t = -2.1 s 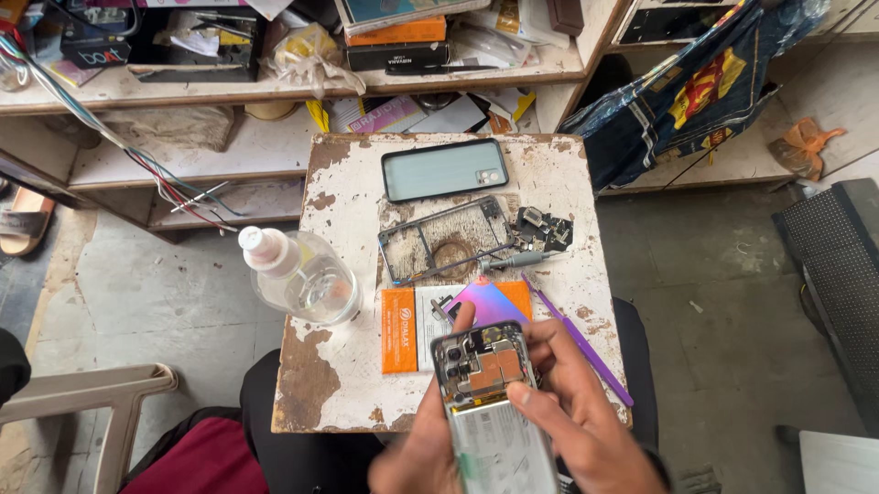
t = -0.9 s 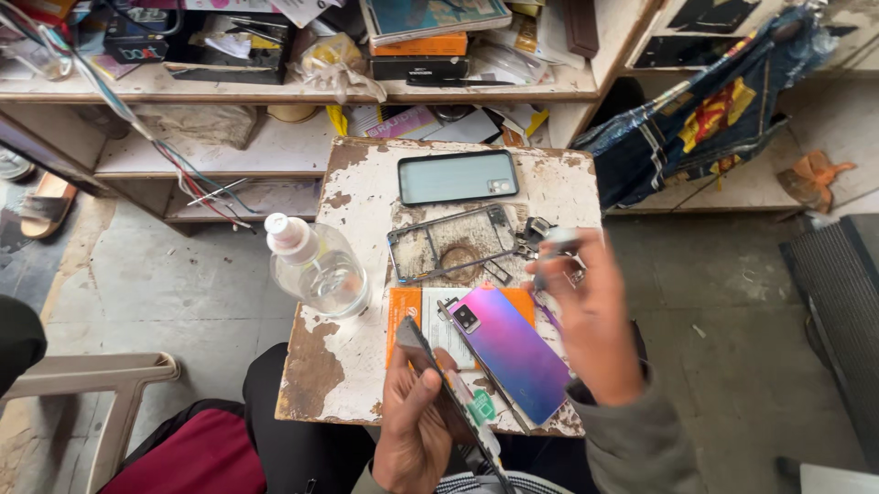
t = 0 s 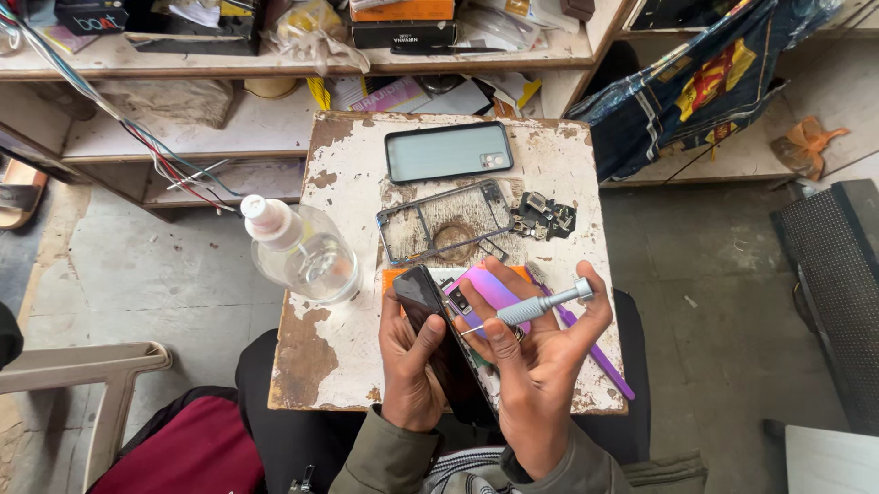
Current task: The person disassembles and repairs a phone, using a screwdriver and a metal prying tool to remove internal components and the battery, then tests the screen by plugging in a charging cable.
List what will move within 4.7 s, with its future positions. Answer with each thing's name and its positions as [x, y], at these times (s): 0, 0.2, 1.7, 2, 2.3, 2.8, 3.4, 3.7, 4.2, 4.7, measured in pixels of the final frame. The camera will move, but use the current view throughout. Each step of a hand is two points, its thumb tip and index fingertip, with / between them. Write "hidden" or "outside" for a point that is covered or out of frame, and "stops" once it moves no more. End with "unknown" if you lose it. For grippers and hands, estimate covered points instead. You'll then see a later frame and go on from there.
left hand: [442, 317]/[420, 265] [444, 314]/[422, 267] [450, 315]/[424, 271] [453, 314]/[429, 273] [451, 315]/[428, 272] [452, 315]/[429, 273] [458, 315]/[429, 270] [462, 316]/[426, 268] [464, 318]/[431, 276] [454, 321]/[421, 274]

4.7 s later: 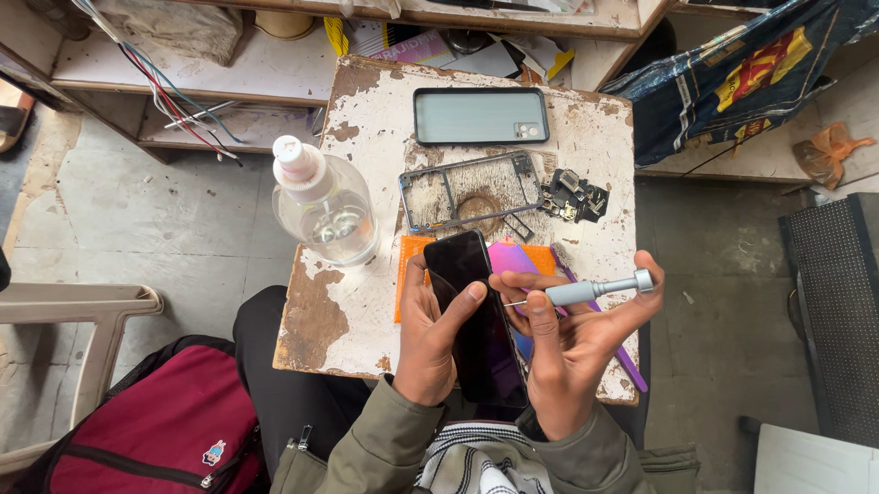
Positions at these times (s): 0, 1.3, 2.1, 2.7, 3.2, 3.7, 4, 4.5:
opened smartphone with exposed battery: [475, 318] [502, 306] stops
gray precision screwdriver: [578, 292] [631, 346] [585, 373] [577, 364] [591, 363] [585, 374] [585, 372] [558, 366]
left hand: [479, 291]/[443, 239] [488, 286]/[473, 240] stops
right hand: [533, 288]/[625, 246] [652, 326]/[634, 296] [524, 371]/[544, 318] [598, 333]/[550, 317] [548, 350]/[558, 312] [599, 332]/[569, 311] [606, 336]/[563, 319] [564, 349]/[566, 331]

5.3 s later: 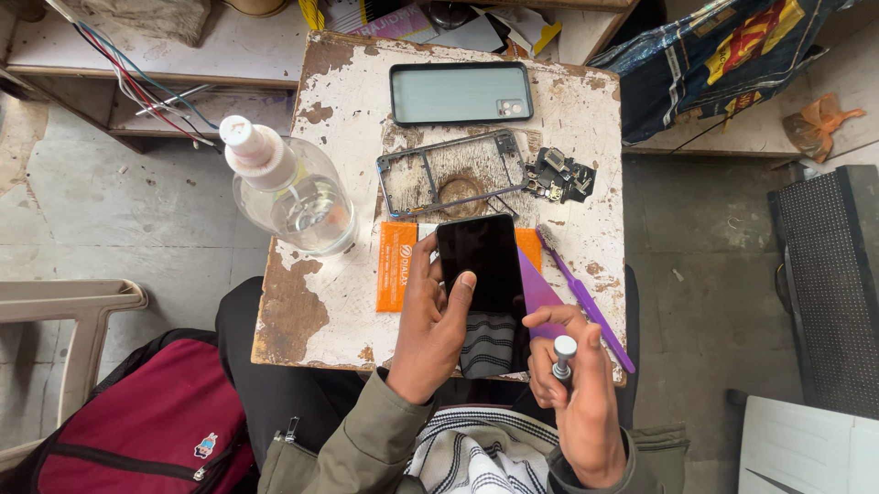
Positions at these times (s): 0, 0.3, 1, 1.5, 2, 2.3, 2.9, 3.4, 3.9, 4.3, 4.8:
opened smartphone with exposed battery: [483, 296] [483, 297] [484, 300] [455, 312] [430, 313] [445, 300] [444, 309] [435, 312] [440, 305] [437, 305] [432, 303]
gray precision screwdriver: [563, 361] [558, 366] [594, 373] [614, 370] [582, 369] [580, 340] [536, 353] [527, 355] [511, 360] stops
left hand: [470, 281]/[443, 236] [470, 280]/[439, 235] [472, 283]/[444, 237] [443, 282]/[438, 231] [389, 257]/[452, 220] [402, 251]/[450, 210] [443, 314]/[439, 207] [434, 314]/[425, 208] [441, 312]/[433, 210] [442, 308]/[430, 211] [435, 304]/[421, 210]
right hand: [594, 323]/[527, 324] [580, 320]/[525, 327] [534, 340]/[550, 333] [576, 341]/[559, 331] [648, 327]/[562, 338] [558, 344]/[569, 298] [505, 359]/[501, 354] [493, 363]/[483, 347] [484, 368]/[476, 367] [483, 363]/[478, 359] [488, 364]/[477, 348]

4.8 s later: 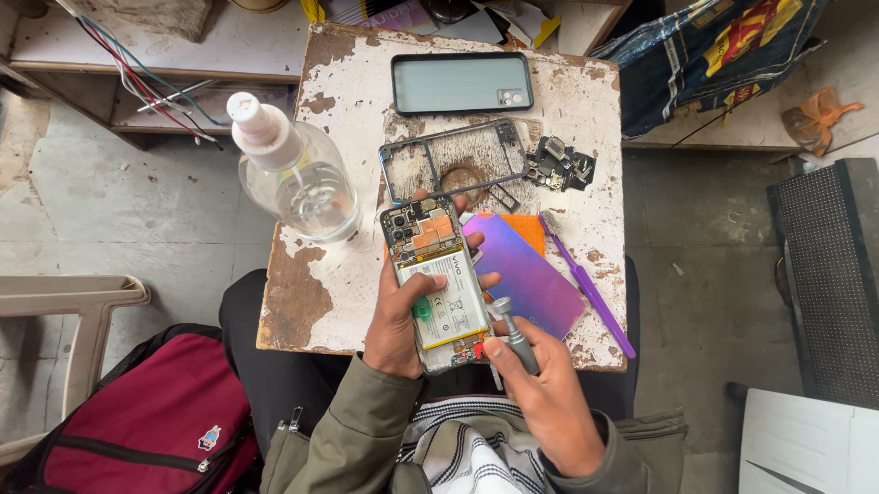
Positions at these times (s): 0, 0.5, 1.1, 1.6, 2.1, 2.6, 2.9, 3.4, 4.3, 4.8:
gray precision screwdriver: [518, 343] [588, 335] [559, 373] [616, 332] [612, 245] [579, 231] stops
thin metal prying tool: [494, 342] [494, 342] [494, 342] [494, 342] [494, 342] [494, 342] [494, 342] [494, 342] [637, 350] [549, 416]
left hand: [439, 283]/[425, 194] [436, 284]/[418, 192] [432, 281]/[412, 195] [419, 270]/[400, 190] [389, 252]/[441, 207] [380, 254]/[439, 207] [378, 253]/[447, 210] [360, 263]/[422, 208] [370, 256]/[440, 214] [373, 257]/[440, 215]
right hand: [491, 345]/[480, 331] [560, 343]/[579, 321] [524, 368]/[539, 356] [585, 307]/[589, 288] [585, 239]/[588, 207] [563, 231]/[570, 213] [562, 233]/[569, 206] [525, 317]/[536, 309] [547, 358]/[557, 346] [520, 386]/[539, 379]

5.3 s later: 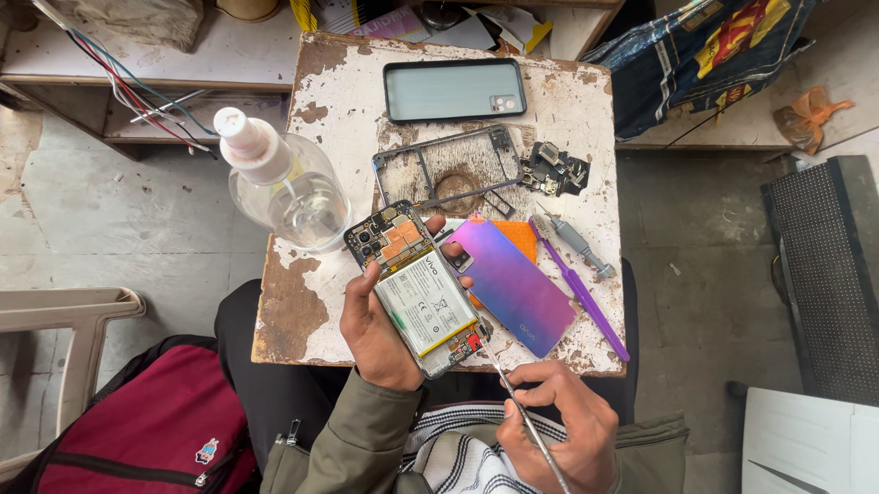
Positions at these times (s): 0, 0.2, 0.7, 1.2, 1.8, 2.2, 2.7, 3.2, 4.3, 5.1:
opened smartphone with exposed battery: [416, 290] [417, 289] [412, 287] [415, 288] [440, 301] [444, 302] [455, 304] [463, 304] [430, 294] [401, 344]
thin metal prying tool: [526, 419] [526, 420] [531, 430] [547, 432] [552, 350] [557, 313] [580, 302] [590, 301] [566, 393] [600, 448]
left hand: [369, 266]/[436, 222] [371, 265]/[436, 224] [394, 262]/[436, 226] [394, 259]/[438, 225] [443, 274]/[466, 234] [448, 278]/[480, 245] [459, 277]/[488, 248] [467, 279]/[497, 250] [445, 282]/[456, 230] [442, 350]/[406, 264]
right hand: [507, 401]/[530, 398] [508, 402]/[529, 400] [501, 392]/[517, 389] [515, 392]/[535, 398] [511, 325]/[522, 314] [524, 306]/[535, 304] [550, 299]/[561, 299] [559, 294]/[574, 300] [503, 350]/[496, 313] [515, 376]/[494, 351]

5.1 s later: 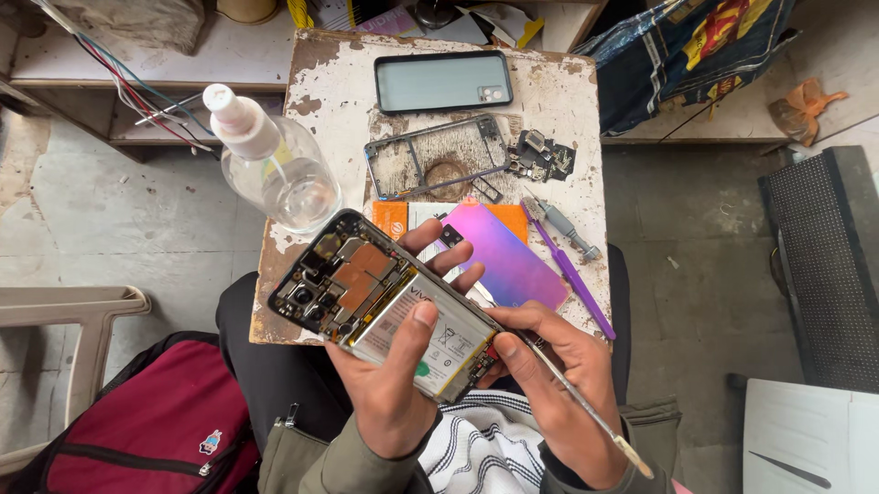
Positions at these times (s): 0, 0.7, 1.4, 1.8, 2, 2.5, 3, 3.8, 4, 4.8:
opened smartphone with exposed battery: [391, 307] [414, 302] [434, 300] [444, 298] [435, 302] [427, 310] [430, 308] [428, 326] [391, 324] [400, 324]
thin metal prying tool: [577, 398] [623, 348] [621, 343] [638, 355] [632, 381] [612, 414] [576, 409] [601, 415] [564, 365] [463, 216]
left hand: [427, 306]/[395, 230] [464, 320]/[432, 232] [482, 303]/[455, 239] [430, 290]/[433, 228] [423, 286]/[434, 247] [414, 288]/[432, 271] [432, 287]/[437, 264] [463, 329]/[451, 281] [419, 329]/[396, 287] [419, 319]/[400, 276]
right hand: [501, 341]/[483, 320] [528, 340]/[510, 336] [513, 340]/[510, 337] [516, 351]/[525, 341] [502, 362]/[520, 352] [499, 372]/[515, 354] [488, 358]/[488, 340] [488, 354]/[497, 366] [496, 353]/[503, 303] [482, 238]/[487, 190]

